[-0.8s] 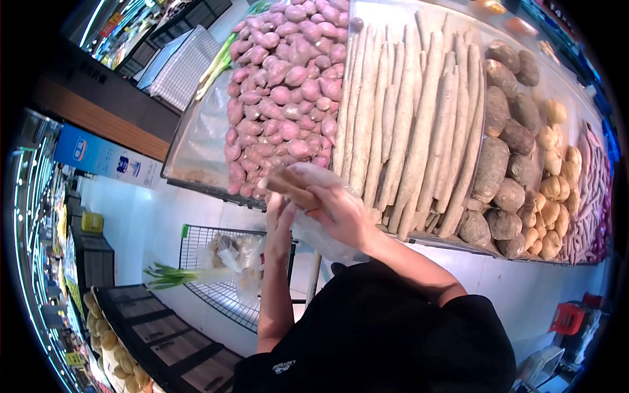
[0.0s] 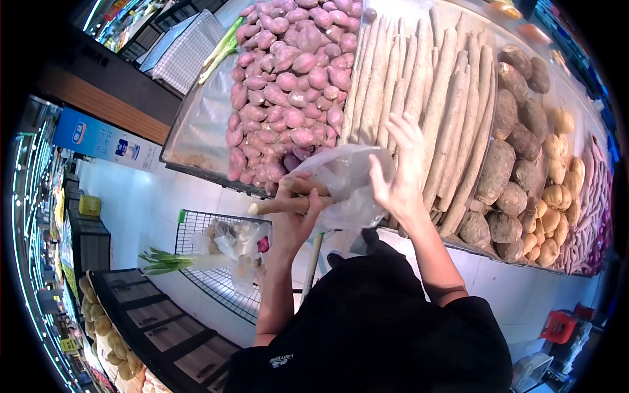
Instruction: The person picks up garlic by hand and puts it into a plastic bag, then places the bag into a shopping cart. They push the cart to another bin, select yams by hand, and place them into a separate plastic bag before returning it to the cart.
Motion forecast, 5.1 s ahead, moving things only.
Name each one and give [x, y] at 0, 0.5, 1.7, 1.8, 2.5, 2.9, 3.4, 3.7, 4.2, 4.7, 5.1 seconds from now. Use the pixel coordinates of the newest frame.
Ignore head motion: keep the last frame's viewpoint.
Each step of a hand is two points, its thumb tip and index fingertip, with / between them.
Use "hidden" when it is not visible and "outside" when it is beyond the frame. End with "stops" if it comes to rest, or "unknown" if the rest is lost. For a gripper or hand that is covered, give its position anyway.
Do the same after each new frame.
clear plastic bag: [346, 187] [362, 191] [349, 186] [353, 187] [354, 186] [351, 196] [342, 196] [340, 198] [350, 182] [337, 198] [306, 205]
bunch of thin yam pieces: [295, 199] [305, 198] [293, 191] [295, 189] [294, 188] [295, 197] [298, 205] [299, 203] [282, 192] [275, 200] [242, 218]
long thick yam: [460, 133] [460, 133] [481, 134] [498, 135] [473, 149] [432, 130] [395, 166] [386, 162] [305, 170] [288, 183] [255, 201]
left hand: [316, 193]/[306, 176] [325, 191]/[312, 175] [310, 186]/[300, 170] [313, 185]/[303, 168] [318, 184]/[309, 170] [315, 190]/[306, 174] [316, 197]/[307, 169] [317, 195]/[309, 172] [308, 185]/[291, 167] [310, 182]/[287, 171] [278, 192]/[253, 185]
right hand: [378, 157]/[390, 119] [392, 154]/[391, 131] [485, 129]/[490, 115] [514, 131]/[505, 117] [527, 139]/[513, 121] [407, 159]/[421, 122] [356, 180]/[371, 150] [349, 181]/[366, 152] [321, 186]/[318, 159] [366, 182]/[377, 151] [321, 205]/[309, 195]

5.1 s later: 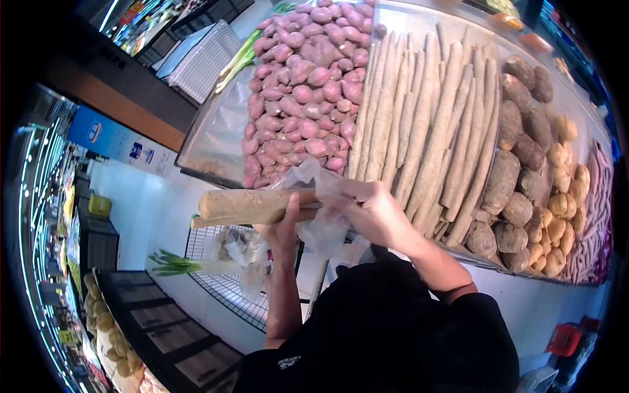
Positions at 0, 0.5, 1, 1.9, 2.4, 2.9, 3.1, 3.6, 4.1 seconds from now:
clear plastic bag: [319, 208] [273, 238] [258, 271] [238, 304] [225, 303] [217, 278] [225, 273] stops
bunch of thin yam pieces: [258, 219] [213, 258] [264, 243] [231, 323] [213, 324] [194, 285] [201, 277] [207, 276] [210, 281]
long thick yam: [270, 204] [214, 248] [261, 235] [225, 317] [208, 316] [192, 281] [199, 274] [206, 273] [208, 277]
left hand: [293, 195]/[269, 189] [253, 232]/[242, 229] [289, 272]/[210, 250] [230, 323]/[208, 304] [217, 307]/[210, 308] [195, 279]/[189, 282] [204, 274]/[198, 275] [210, 271]/[205, 274] [210, 272]/[207, 278]
right hand: [334, 207]/[323, 197] [295, 258]/[276, 205] [273, 250]/[266, 223] [243, 329]/[230, 315] [274, 281]/[262, 272] [298, 257]/[297, 256] [302, 255]/[301, 254] [301, 255]/[300, 254] [296, 251]/[295, 251]

